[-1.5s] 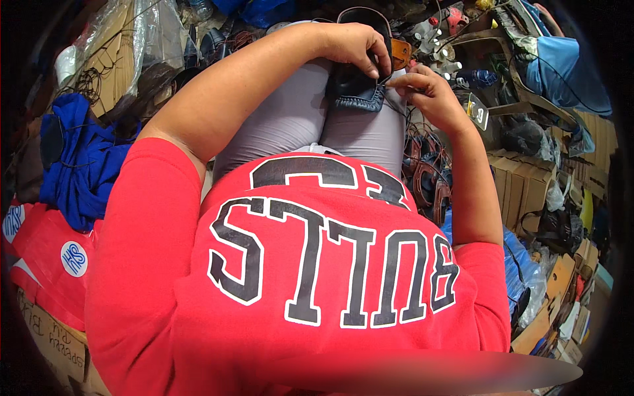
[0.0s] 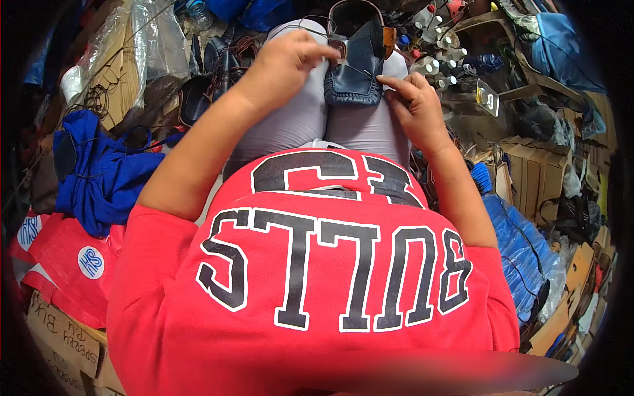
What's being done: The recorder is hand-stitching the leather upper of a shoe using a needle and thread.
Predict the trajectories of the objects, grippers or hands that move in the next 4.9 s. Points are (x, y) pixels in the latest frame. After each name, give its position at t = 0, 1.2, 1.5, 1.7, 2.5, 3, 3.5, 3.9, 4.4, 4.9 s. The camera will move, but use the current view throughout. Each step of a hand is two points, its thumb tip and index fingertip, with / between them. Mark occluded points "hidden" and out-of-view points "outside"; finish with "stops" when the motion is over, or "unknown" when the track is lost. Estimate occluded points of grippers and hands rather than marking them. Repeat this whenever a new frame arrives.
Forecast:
black stitching thread: (355, 68) (286, 31) (285, 30) (287, 30) (369, 73) (393, 73) (307, 30) (386, 72) (311, 62) (308, 64)
steel sewing needle: (376, 78) (373, 76) (376, 76) (378, 76) (387, 77) (406, 61) (410, 74) (412, 84) (414, 96) hidden
steel sewing needle: hidden (364, 75) hidden hidden hidden hidden hidden (296, 51) (239, 66) hidden
left hand: (313, 62)/(332, 56) (347, 74)/(356, 72) (352, 74)/(359, 71) (346, 78)/(352, 70) (344, 71)/(343, 67) (357, 74)/(357, 71) (347, 74)/(348, 75) (281, 57)/(281, 54) (235, 71)/(231, 66) (250, 57)/(257, 36)
right hand: (391, 96)/(381, 82) (402, 88)/(381, 76) (393, 90)/(378, 76) (387, 90)/(378, 74) (393, 80)/(398, 80) (415, 64)/(418, 61) (389, 78)/(384, 77) (452, 67)/(446, 66) (428, 102)/(426, 97) (456, 122)/(455, 115)

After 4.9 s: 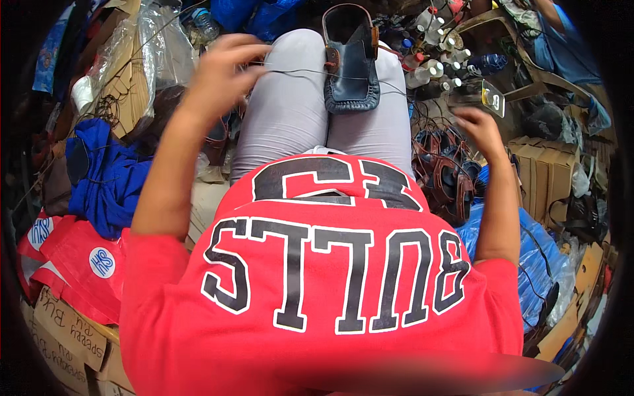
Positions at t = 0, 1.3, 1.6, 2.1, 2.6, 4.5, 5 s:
dark leather moccasin shoe: (351, 59) (358, 68) (355, 70) (358, 73) (350, 60) stops
black stitching thread: (312, 71) (306, 84) (307, 79) (309, 69) (312, 59) (286, 80) (291, 78)
left hand: (255, 67)/(261, 46) (364, 84)/(377, 80) (357, 84)/(371, 76) (359, 79)/(372, 62) (281, 63)/(278, 69) unknown
right hand: (463, 126)/(461, 119) (397, 95)/(385, 87) (389, 86)/(376, 83) (384, 85)/(379, 77) (501, 111)/(484, 87) (421, 105)/(405, 106) (425, 107)/(407, 108)

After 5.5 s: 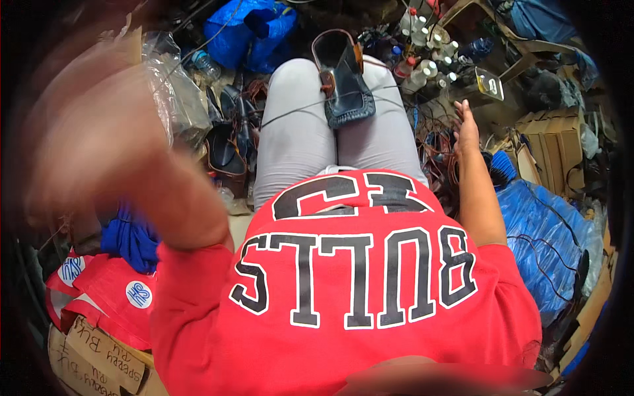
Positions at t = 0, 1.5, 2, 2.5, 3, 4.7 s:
dark leather moccasin shoe: (343, 79) (345, 87) (350, 91) (350, 92) (349, 88) (343, 84)
black stitching thread: (295, 110) (386, 129) (392, 126) (392, 125) (392, 125) (293, 100)
steel sewing needle: hidden (403, 105) (381, 99) (377, 100) (380, 98) hidden
left hand: (139, 354)/(48, 253) (367, 77)/(363, 72) (364, 90)/(368, 79) (364, 90)/(372, 83) (365, 95)/(373, 85) (42, 144)/(41, 131)
right hand: (465, 101)/(455, 101) (413, 124)/(426, 133) (402, 111)/(390, 100) (401, 110)/(388, 101) (394, 103)/(380, 98) (386, 113)/(373, 102)

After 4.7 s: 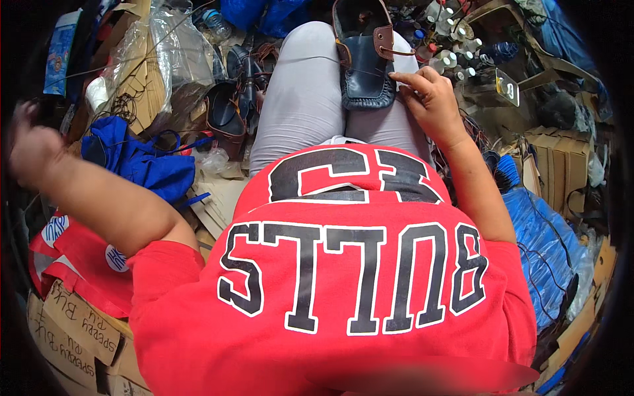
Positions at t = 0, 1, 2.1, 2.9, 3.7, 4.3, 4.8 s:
black stitching thread: (312, 57) (380, 75) (287, 73) (410, 101) (298, 69) (324, 53) (321, 75)
steel sewing needle: hidden (392, 77) hidden hidden (420, 53) (426, 78) hidden
left hand: (44, 88)/(45, 76) (355, 76)/(364, 73) (361, 81)/(372, 74) (371, 75)/(369, 70) (374, 74)/(375, 73) (305, 84)/(311, 81) (384, 120)/(384, 116)
right hand: (406, 92)/(395, 79) (421, 86)/(398, 77) (407, 86)/(396, 75) (395, 78)/(403, 78) (429, 54)/(433, 49) (442, 84)/(440, 81) (405, 59)/(407, 70)

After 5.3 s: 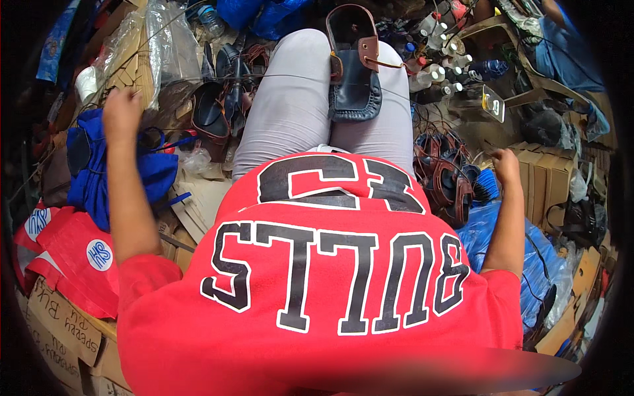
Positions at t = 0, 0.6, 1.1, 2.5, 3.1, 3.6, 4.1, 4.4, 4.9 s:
black stitching thread: (302, 76) (396, 97) (304, 34) (309, 77) (308, 50) (394, 92) (394, 96) stops
steel sewing needle: hidden hidden hidden hidden hidden (392, 83) (401, 94) (408, 102) (389, 82)
left hand: (145, 89)/(139, 86) (371, 86)/(371, 64) (364, 89)/(374, 81) (278, 83)/(268, 80) (256, 15)/(249, 44) (373, 57)/(361, 36) (379, 73)/(375, 44) (374, 74)/(374, 50) (371, 71)/(373, 60)
right hand: (490, 154)/(490, 150) (399, 86)/(394, 82) (393, 100)/(385, 91) (509, 106)/(487, 83) (428, 124)/(429, 124) (405, 86)/(410, 81) (393, 100)/(405, 101) (411, 114)/(425, 121) (404, 94)/(395, 83)

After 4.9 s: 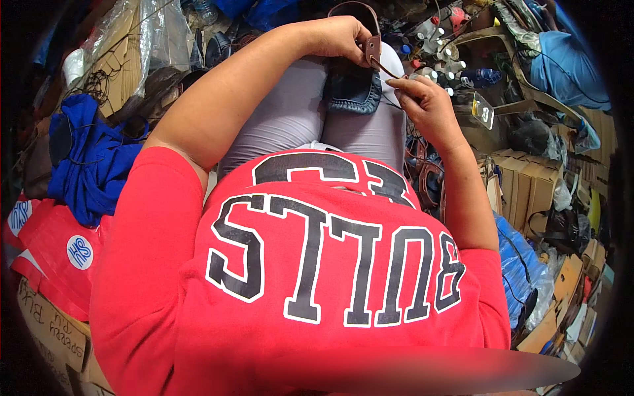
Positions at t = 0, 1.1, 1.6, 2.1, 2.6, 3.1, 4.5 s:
black stitching thread: (390, 101) (392, 103) (394, 104) (357, 70) (311, 32) (363, 75) (369, 73)
steel sewing needle: (385, 82) (385, 83) (382, 81) (379, 80) (375, 79) (372, 78) hidden
steel sewing needle: hidden hidden hidden hidden (340, 81) (359, 73) hidden
left hand: (367, 69)/(370, 58) (366, 69)/(376, 65) (372, 72)/(379, 65) (341, 46)/(351, 33) (314, 73)/(327, 70) (337, 73)/(351, 70) (353, 83)/(353, 67)
right hand: (400, 96)/(392, 83) (402, 93)/(395, 84) (394, 87)/(388, 80) (383, 89)/(382, 79) (382, 100)/(376, 84) (395, 87)/(378, 79) (382, 87)/(375, 72)

